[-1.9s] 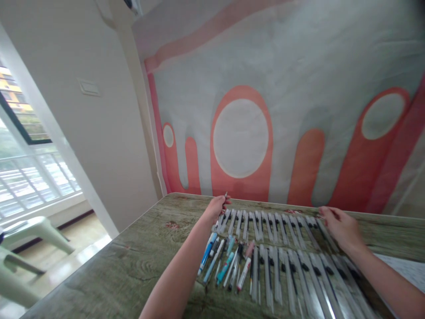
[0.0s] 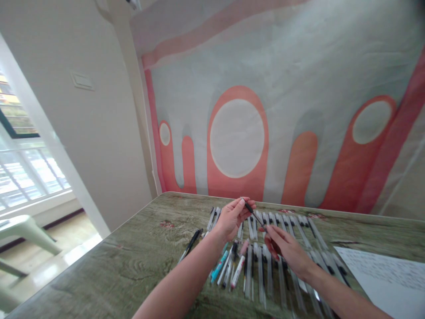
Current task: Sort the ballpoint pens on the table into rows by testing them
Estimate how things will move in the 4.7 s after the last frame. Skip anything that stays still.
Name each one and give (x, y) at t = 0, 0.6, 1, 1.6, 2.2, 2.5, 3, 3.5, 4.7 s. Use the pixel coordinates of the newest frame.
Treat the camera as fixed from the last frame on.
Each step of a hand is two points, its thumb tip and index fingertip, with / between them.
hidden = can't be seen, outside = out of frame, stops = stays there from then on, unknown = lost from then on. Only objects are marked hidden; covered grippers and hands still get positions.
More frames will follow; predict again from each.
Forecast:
slim clear pen: (254, 215) (256, 217) (256, 217) (255, 217) (239, 203) (211, 194) (202, 214) (206, 218) (207, 219)
small black pen grip: (248, 207) (249, 209) (250, 210) (249, 211) (247, 212) (244, 216) (244, 216) (244, 216) (253, 213)
left hand: (242, 202)/(248, 201) (243, 203)/(247, 201) (236, 198)/(241, 195) (244, 204)/(247, 206) (230, 194)/(232, 196) (199, 182)/(202, 184) (206, 197)/(206, 196) (209, 201)/(208, 200) (252, 213)/(257, 216)
right hand: (269, 229)/(264, 237) (267, 230)/(265, 235) (267, 230)/(266, 234) (266, 231)/(264, 235) (265, 232)/(264, 237) (264, 235)/(263, 239) (263, 236)/(262, 240) (263, 237)/(261, 240) (260, 240)/(262, 247)

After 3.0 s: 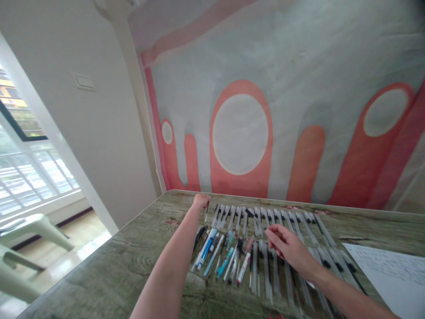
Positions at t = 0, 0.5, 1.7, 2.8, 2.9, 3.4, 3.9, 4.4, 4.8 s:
small black pen grip: (249, 213) (249, 213) (258, 209) hidden hidden (211, 209) (213, 209) stops
left hand: (210, 194)/(209, 194) (213, 198)/(212, 198) (257, 210)/(262, 213) (212, 203)/(211, 207) (213, 205)/(211, 208) (212, 205)/(210, 209) (212, 209)/(211, 212) (212, 212)/(209, 214) (213, 205)/(213, 206)

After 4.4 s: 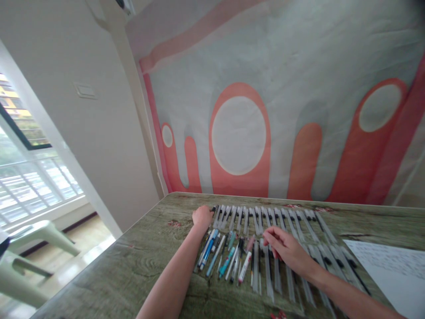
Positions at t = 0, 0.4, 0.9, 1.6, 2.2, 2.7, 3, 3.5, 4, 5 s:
translucent white pen with black clip: (326, 227) (326, 227) (326, 227) (326, 227) (326, 227) (325, 220) (337, 219) (296, 221) (288, 225) (282, 224)
left hand: (212, 212)/(211, 215) (214, 206)/(214, 207) (314, 277)/(321, 274) outside/(353, 314) (320, 297)/(333, 296) (324, 308)/(345, 309) (330, 284)/(335, 274) (301, 225)/(301, 223) (291, 223)/(293, 226) (280, 222)/(281, 223)
right hand: (267, 235)/(266, 242) (269, 231)/(267, 238) (329, 210)/(325, 209) outside/(418, 273) (360, 242)/(355, 233) (332, 222)/(334, 217) (342, 222)/(342, 224) (305, 227)/(301, 228) (324, 220)/(327, 226) (350, 224)/(354, 229)

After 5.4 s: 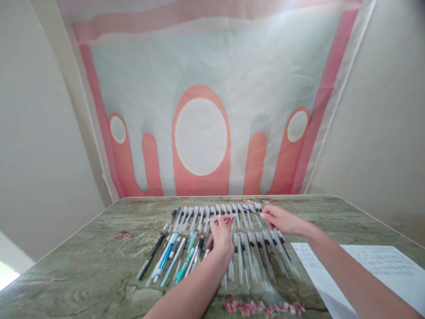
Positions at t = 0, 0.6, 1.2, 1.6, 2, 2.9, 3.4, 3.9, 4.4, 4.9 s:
translucent white pen with black clip: (221, 217) (222, 218) (234, 219) stops
thin black ink refill: (251, 211) (250, 219) (242, 219) (237, 218) stops
left hand: (220, 216)/(220, 218) (221, 216)/(221, 218) (234, 217)/(234, 221) (232, 214)/(234, 221) (233, 215)/(235, 222) (235, 216)/(236, 223) (235, 216)/(236, 224) (233, 218)/(234, 223) stops
right hand: (263, 214)/(267, 221) (262, 220)/(266, 225) (254, 213)/(255, 218) (267, 211)/(261, 209) (267, 213)/(260, 208) (267, 213)/(260, 209) (266, 215)/(262, 213) (264, 213)/(259, 212) (252, 222)/(249, 218) (250, 223)/(248, 219)

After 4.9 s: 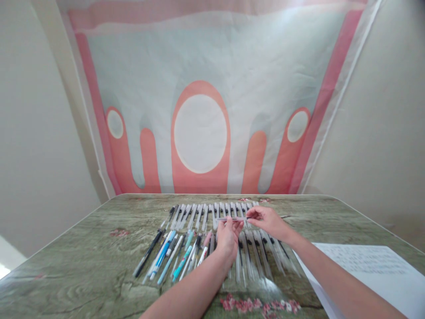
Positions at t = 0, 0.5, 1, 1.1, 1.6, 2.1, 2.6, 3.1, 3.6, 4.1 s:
translucent white pen with black clip: (232, 219) (231, 219) (230, 218) (230, 218) (232, 215) (230, 215) (232, 217) (233, 216) (233, 215) (252, 218)
left hand: (230, 217)/(229, 220) (231, 217)/(230, 220) (229, 214)/(228, 217) (229, 214)/(228, 218) (231, 213)/(229, 216) (231, 213)/(230, 216) (232, 214)/(231, 217) (232, 214)/(231, 216) (232, 213)/(231, 215) (244, 214)/(244, 216)
right hand: (249, 221)/(247, 217) (249, 218)/(246, 217) (248, 219)/(246, 218) (248, 219)/(246, 219) (250, 212)/(250, 224) (250, 214)/(250, 221) (249, 215)/(251, 223) (250, 215)/(252, 226) (250, 213)/(252, 227) (248, 218)/(240, 208)

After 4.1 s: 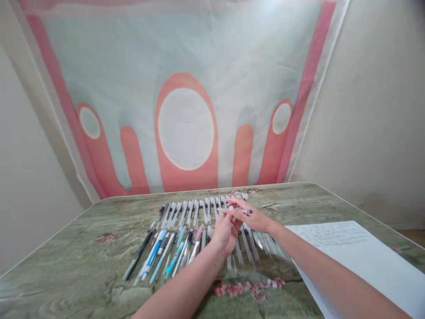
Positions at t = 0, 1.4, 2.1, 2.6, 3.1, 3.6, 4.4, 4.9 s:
translucent white pen with black clip: (239, 211) (325, 218) (313, 225) (313, 226) (313, 226) (315, 227) (284, 212) (255, 202)
left hand: (231, 208)/(232, 210) (304, 302)/(305, 274) (305, 303)/(305, 273) (306, 303)/(302, 274) (307, 304)/(301, 274) (306, 302)/(302, 272) (278, 257)/(279, 247) (275, 255)/(275, 246)
right hand: (235, 211)/(228, 202) (305, 219)/(303, 222) (294, 230)/(297, 236) (295, 231)/(297, 237) (295, 230)/(298, 236) (296, 231)/(298, 236) (274, 210)/(270, 206) (252, 199)/(248, 198)

